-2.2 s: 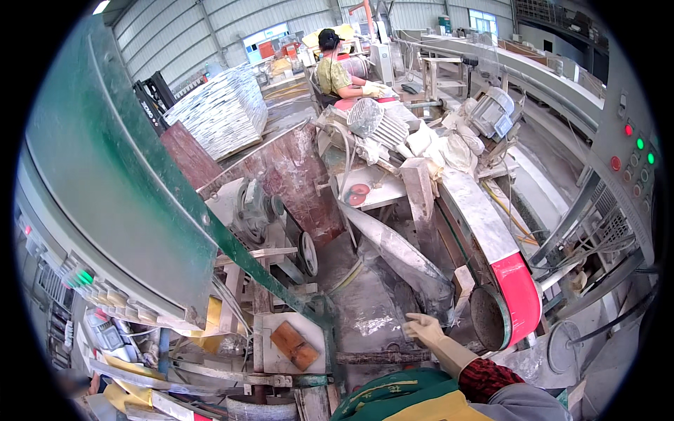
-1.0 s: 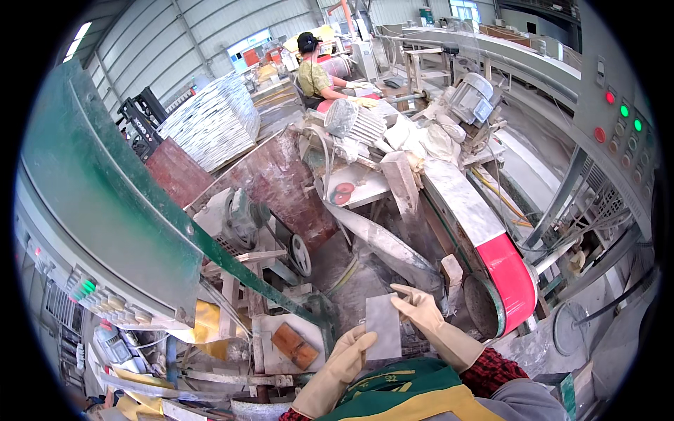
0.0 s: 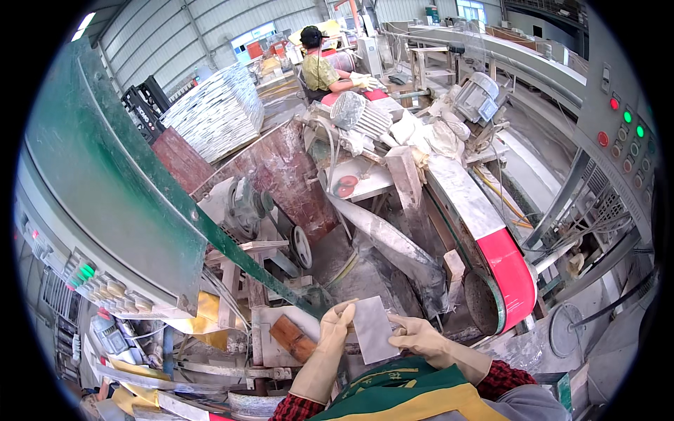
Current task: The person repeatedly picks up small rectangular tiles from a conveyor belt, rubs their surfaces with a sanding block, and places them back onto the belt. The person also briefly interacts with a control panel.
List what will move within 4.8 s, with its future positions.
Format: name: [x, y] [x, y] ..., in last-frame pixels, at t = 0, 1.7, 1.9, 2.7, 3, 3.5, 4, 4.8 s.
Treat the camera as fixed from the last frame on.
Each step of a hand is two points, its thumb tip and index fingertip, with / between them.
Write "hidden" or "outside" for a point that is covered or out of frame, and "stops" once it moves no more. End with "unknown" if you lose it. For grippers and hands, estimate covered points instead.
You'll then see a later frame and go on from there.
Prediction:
small white marble tile: [375, 329] [498, 238] [496, 236] [483, 228] [483, 228] [483, 228] hidden hidden
small white marble tile: hidden hidden hidden hidden hidden [238, 415] [368, 306] [418, 301]
left hand: [353, 308]/[356, 302] [256, 413]/[234, 415] [251, 412]/[228, 415] [217, 409]/[203, 420] [229, 406]/[213, 413] [246, 410]/[239, 413] [361, 316]/[355, 298] [399, 301]/[397, 274]
right hand: [391, 343]/[385, 319] [489, 246]/[493, 246] [509, 243]/[505, 244] [431, 296]/[433, 288] [414, 303]/[413, 295] [371, 326]/[367, 321] [375, 320]/[369, 294] [419, 327]/[412, 302]

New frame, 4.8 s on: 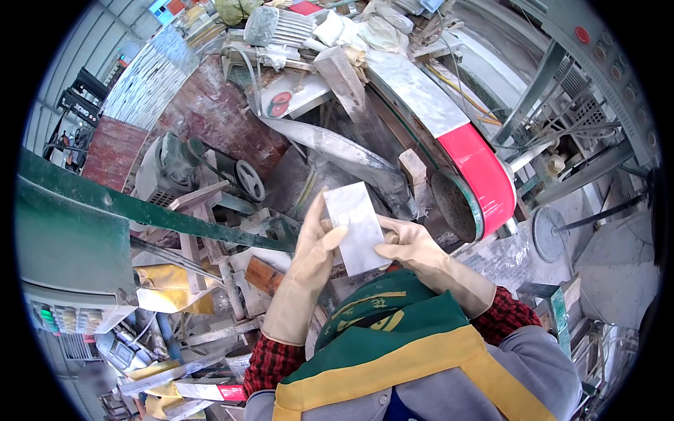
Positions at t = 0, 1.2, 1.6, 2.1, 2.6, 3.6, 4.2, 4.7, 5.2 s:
small white marble tile: [357, 227] [463, 137] [453, 130] [451, 131] [451, 131] hidden hidden hidden hidden
small white marble tile with dark spot: hidden hidden [217, 397] [216, 389] [233, 390] [377, 208] [388, 213] [451, 151] [461, 141]
left hand: [345, 225]/[339, 191] [286, 312]/[279, 304] [229, 362]/[216, 379] [228, 380]/[222, 391] [240, 365]/[222, 372] [387, 244]/[360, 205] [371, 208]/[359, 176] [368, 261]/[357, 234] [302, 296]/[297, 288]
right hand: [377, 252]/[365, 220] [477, 157]/[480, 152] [469, 135]/[464, 133] [396, 206]/[397, 197] [350, 245]/[347, 236] [382, 229]/[379, 203] [402, 242]/[388, 203] [448, 162]/[460, 149] [469, 155]/[478, 146]

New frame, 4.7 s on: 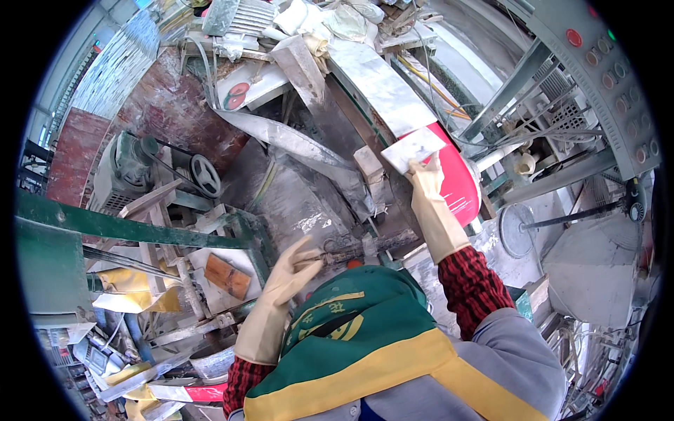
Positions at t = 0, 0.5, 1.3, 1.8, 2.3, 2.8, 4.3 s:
small white marble tile with dark spot: [413, 151] [426, 139] [415, 135] [415, 135] [415, 135] hidden hidden
small white marble tile: hidden hidden hidden hidden [174, 390] [202, 389] [186, 328]
left hand: [318, 266]/[308, 237] [256, 298]/[252, 288] [188, 371]/[183, 376] [188, 375]/[185, 377] [192, 375]/[190, 377] [213, 383]/[207, 397] [201, 336]/[197, 315]
right hand: [409, 161]/[424, 148] [435, 153]/[445, 144] [355, 233]/[350, 215] [340, 244]/[333, 226] [333, 251]/[325, 235] [324, 255]/[316, 243] [221, 315]/[214, 298]

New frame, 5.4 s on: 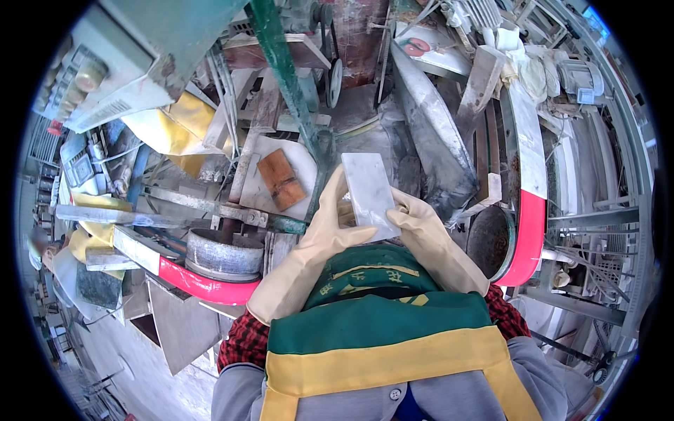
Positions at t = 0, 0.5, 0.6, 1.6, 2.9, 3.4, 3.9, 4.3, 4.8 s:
small white marble tile: [371, 196] [450, 194] [504, 186] [533, 201] [537, 193] hidden hidden hidden hidden
small white marble tile: hidden hidden hidden [162, 260] [169, 271] [316, 217] [458, 205] [494, 202] [506, 216]
left hand: [374, 225]/[346, 164] [372, 156]/[377, 160] [371, 172]/[373, 169] [264, 202]/[267, 199] [173, 258]/[161, 261] [283, 233]/[287, 213] [427, 206]/[418, 179] [456, 204]/[448, 172] [472, 177]/[467, 154]
right hand: [388, 214]/[375, 193] [453, 213]/[443, 193] [493, 205]/[493, 193] [534, 218]/[534, 213] [389, 220]/[387, 207] [378, 210]/[371, 198] [448, 173]/[448, 159] [464, 219]/[461, 198] [493, 236]/[479, 211]

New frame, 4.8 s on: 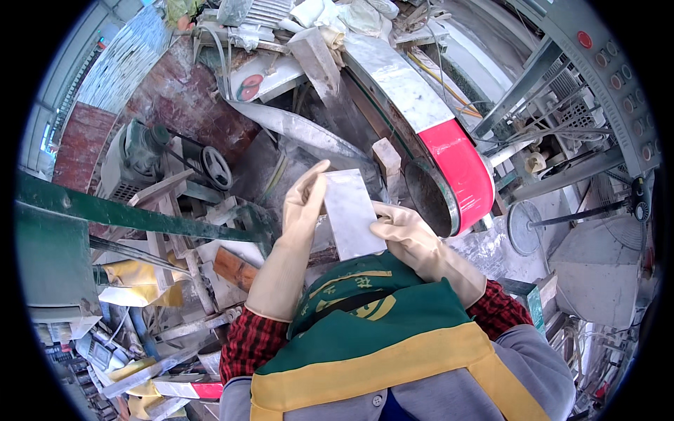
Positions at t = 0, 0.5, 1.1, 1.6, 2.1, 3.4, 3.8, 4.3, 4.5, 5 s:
small white marble tile: [353, 214] [436, 141] [441, 133] [440, 131] hidden hidden hidden hidden hidden hidden
small white marble tile: hidden [180, 387] [180, 387] [180, 387] [184, 392] [188, 375] [184, 337] [203, 316] [202, 304] [226, 302]
left hand: [330, 183]/[319, 161] [287, 244]/[274, 223] [241, 285]/[239, 276] [200, 334]/[192, 333] [197, 372]/[194, 392] [220, 361]/[216, 349] [229, 314]/[231, 292] [238, 299]/[247, 273] [239, 288]/[243, 264] [256, 243]/[248, 218]
right hand: [375, 228]/[354, 209] [434, 152]/[436, 146] [454, 143]/[457, 139] [390, 156]/[395, 137] [339, 213]/[333, 204] [270, 282]/[263, 274] [246, 307]/[228, 279] [252, 244]/[252, 214] [279, 286]/[275, 255] [296, 284]/[280, 260]

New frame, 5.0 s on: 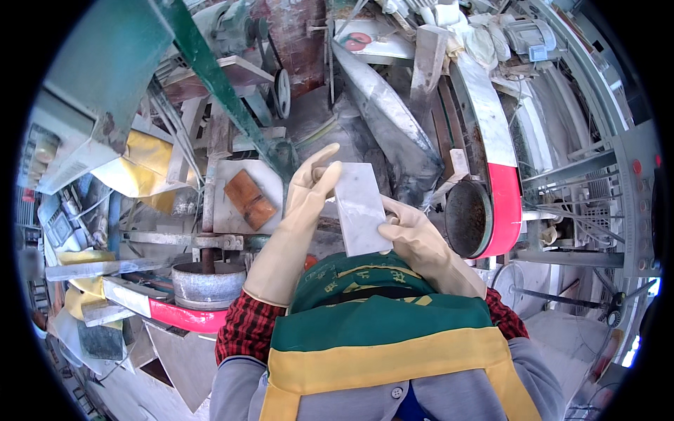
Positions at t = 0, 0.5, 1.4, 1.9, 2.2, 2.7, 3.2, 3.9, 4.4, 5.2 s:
small white marble tile: [361, 208] [483, 173] [503, 170] [503, 167] [503, 167] hidden hidden hidden hidden hidden
small white marble tile: hidden [147, 303] [147, 303] [139, 301] [137, 302] [150, 314] [171, 313] [275, 245] [392, 200] [509, 176]
left hand: [342, 174]/[335, 148] [371, 226]/[361, 191] [212, 250]/[210, 244] [150, 292]/[143, 309] [157, 291]/[149, 309] [183, 300]/[161, 310] [212, 302]/[195, 295] [298, 233]/[281, 206] [341, 219]/[324, 171] [345, 218]/[333, 192]
right hand: [382, 229]/[363, 201] [473, 186]/[482, 177] [506, 184]/[505, 181] [362, 199]/[360, 187] [368, 200]/[368, 189] [351, 208]/[347, 198] [302, 226]/[293, 219] [313, 172]/[311, 149] [371, 221]/[357, 198] [493, 187]/[499, 184]

